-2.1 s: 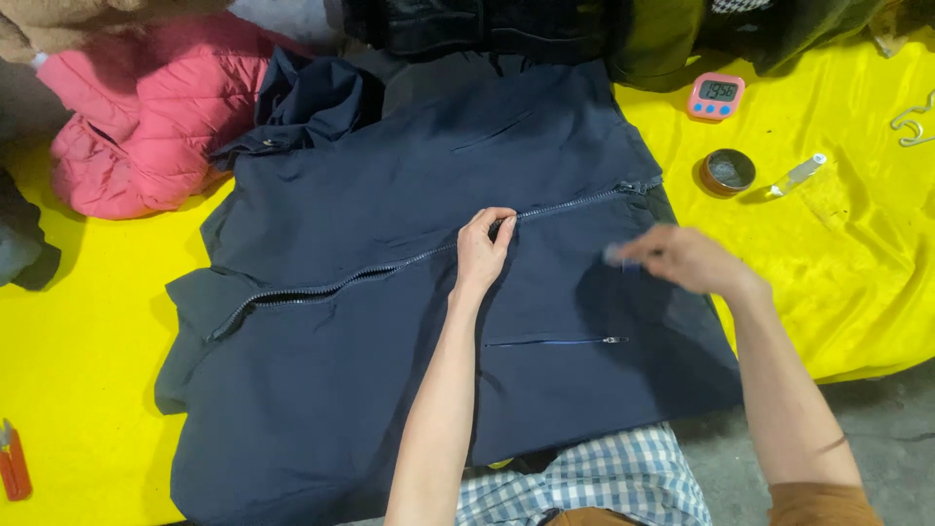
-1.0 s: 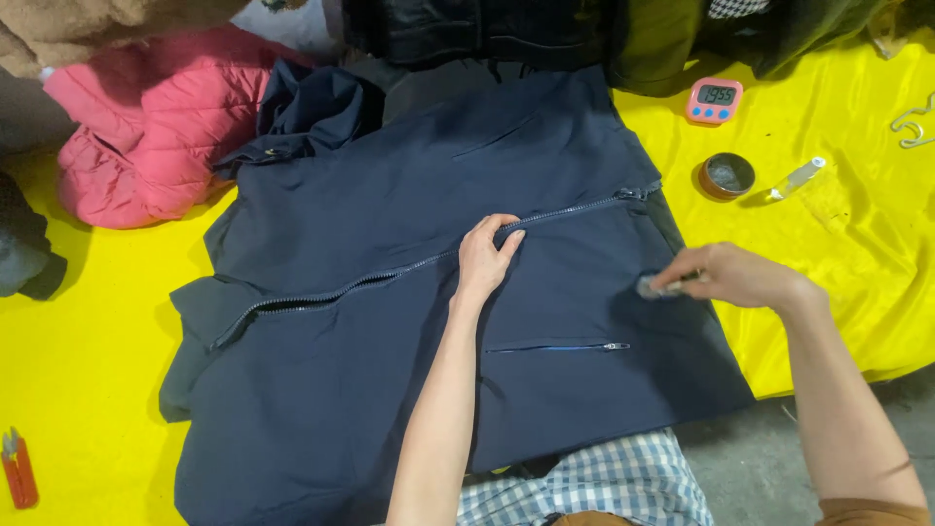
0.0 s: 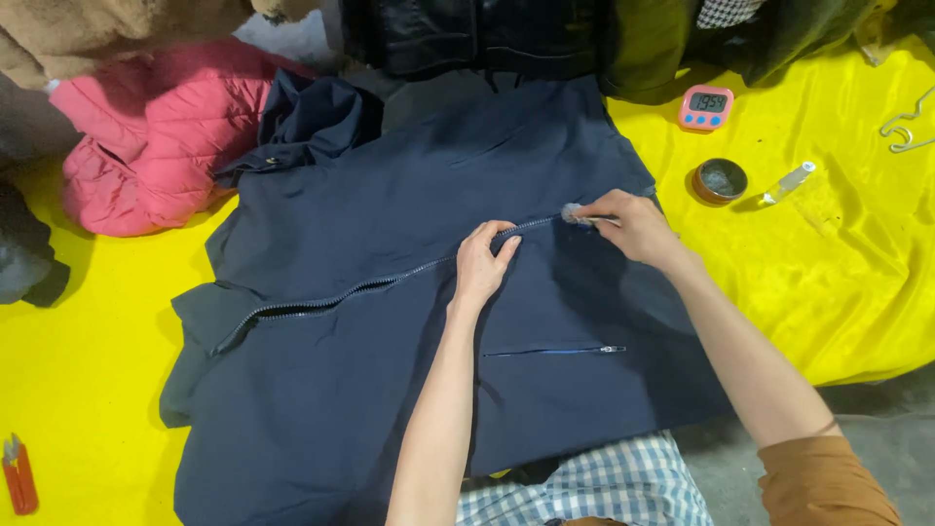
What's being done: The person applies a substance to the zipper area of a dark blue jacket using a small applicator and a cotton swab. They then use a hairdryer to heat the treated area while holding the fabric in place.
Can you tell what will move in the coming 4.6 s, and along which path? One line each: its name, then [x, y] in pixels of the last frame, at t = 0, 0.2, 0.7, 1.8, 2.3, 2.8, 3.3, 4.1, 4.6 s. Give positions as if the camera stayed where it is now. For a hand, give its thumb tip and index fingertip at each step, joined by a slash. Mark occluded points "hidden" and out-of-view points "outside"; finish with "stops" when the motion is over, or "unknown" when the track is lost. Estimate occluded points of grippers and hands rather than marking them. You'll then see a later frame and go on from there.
small long-handled applicator brush: [592, 218] [588, 259] [573, 228] [609, 281] [511, 266] [552, 238] [621, 229] [584, 238] [640, 246]
left hand: [516, 237]/[515, 228] [516, 236]/[515, 228] [514, 235]/[514, 228] [505, 229]/[513, 225] stops
right hand: [596, 223]/[577, 213] [595, 262]/[576, 258] [582, 235]/[561, 223] [630, 285]/[602, 280] [525, 296]/[509, 271] [561, 273]/[547, 238] [629, 254]/[619, 223] [598, 273]/[582, 237] [646, 280]/[640, 241]

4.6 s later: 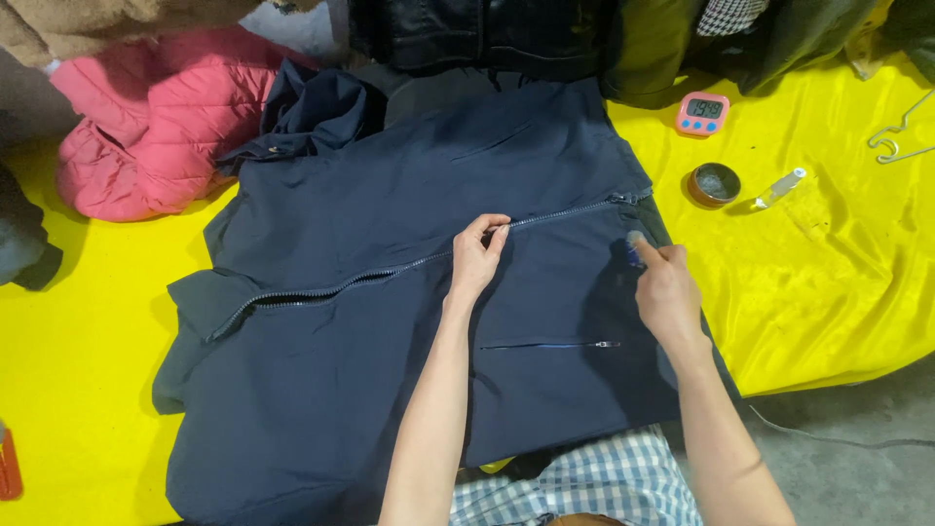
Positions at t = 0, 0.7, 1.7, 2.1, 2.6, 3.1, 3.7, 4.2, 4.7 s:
small long-handled applicator brush: [637, 248] [642, 268] [513, 280] [634, 239] [564, 235] [516, 252] [519, 271] [603, 250] [650, 223]
right hand: [642, 282]/[636, 242] [651, 299]/[644, 262] [536, 307]/[513, 278] [644, 265]/[630, 231] [586, 259]/[570, 230] [538, 277]/[520, 249] [541, 300]/[517, 272] [619, 285]/[601, 252] [675, 250]/[651, 232]

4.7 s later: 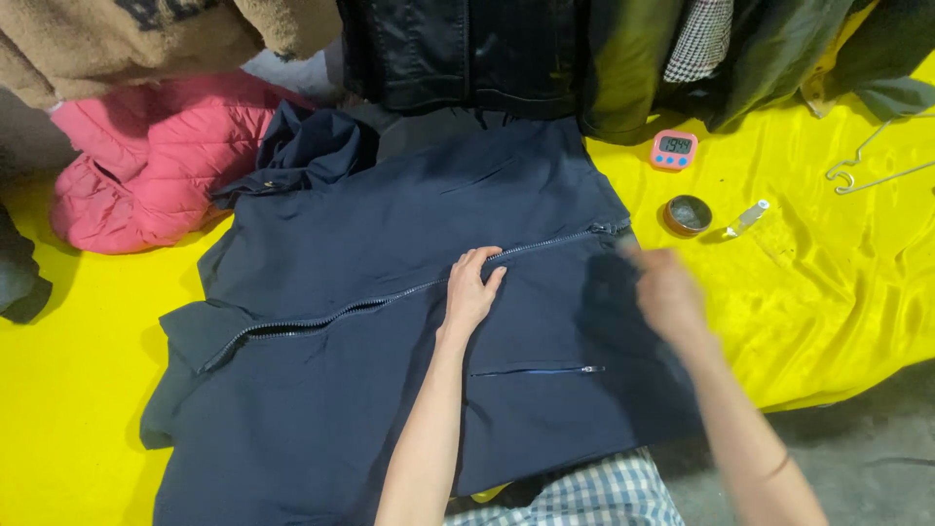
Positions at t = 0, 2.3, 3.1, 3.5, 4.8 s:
small long-handled applicator brush: [628, 251] [711, 245] stops
left hand: [500, 266]/[501, 249] [497, 260]/[498, 246] [487, 285]/[480, 255] stops
right hand: [653, 276]/[630, 259] outside [514, 300]/[522, 266] [490, 326]/[487, 287] unknown

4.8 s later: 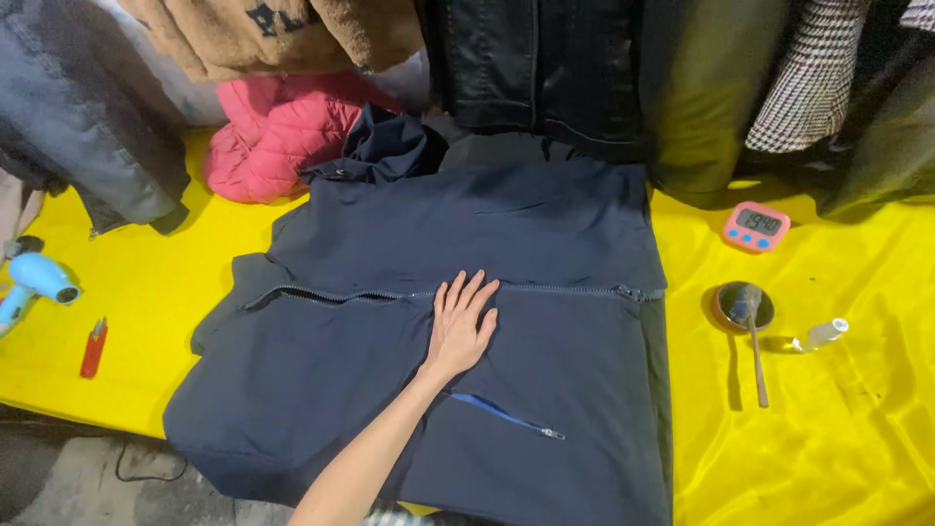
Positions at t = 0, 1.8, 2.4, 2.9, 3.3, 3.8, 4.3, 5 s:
black and gold hair dryer: hidden outside outside outside [741, 442] [637, 411] [686, 450] [648, 419]
left hand: [494, 311]/[498, 284] [492, 313]/[495, 286] [493, 310]/[495, 285] [488, 314]/[492, 287] [488, 315]/[489, 291] [491, 290]/[489, 289] stops

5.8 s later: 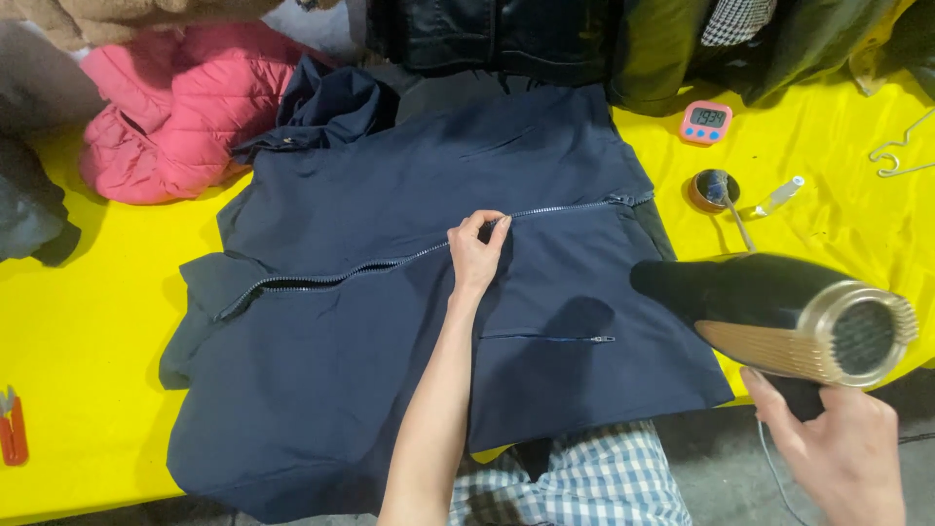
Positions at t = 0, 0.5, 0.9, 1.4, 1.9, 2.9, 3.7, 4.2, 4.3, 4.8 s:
black and gold hair dryer: [774, 317] [791, 304] [779, 304] [752, 299] [750, 300] [773, 321] [760, 300] [757, 326] [767, 329] [766, 324]
right hand: [753, 385]/[792, 399] [762, 367]/[792, 356] [753, 369]/[792, 357] [718, 361]/[729, 349] [718, 362]/[737, 326] [745, 386]/[771, 372] [719, 355]/[723, 353] [739, 395]/[750, 380] [752, 398]/[763, 403] [748, 399]/[754, 390]

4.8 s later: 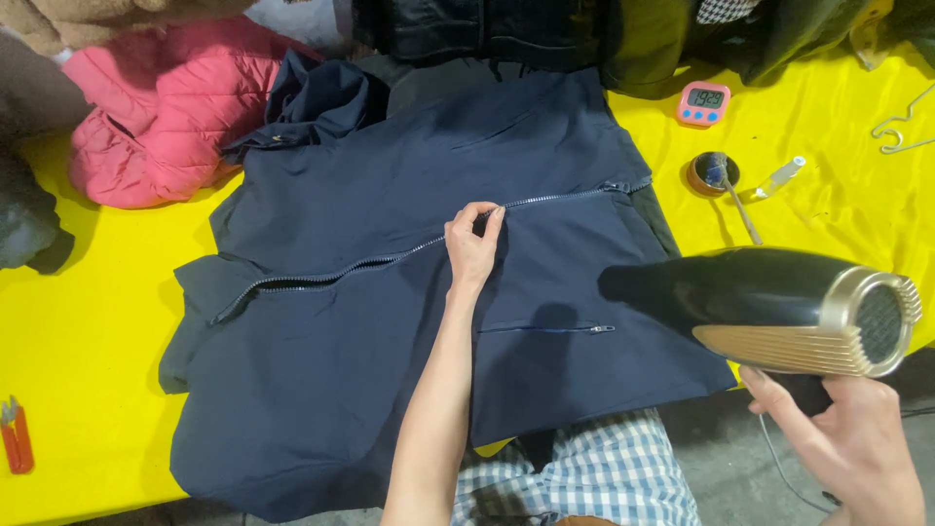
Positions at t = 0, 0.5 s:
black and gold hair dryer: [768, 308] [778, 272]
right hand: [752, 384]/[758, 376] [743, 334]/[763, 328]

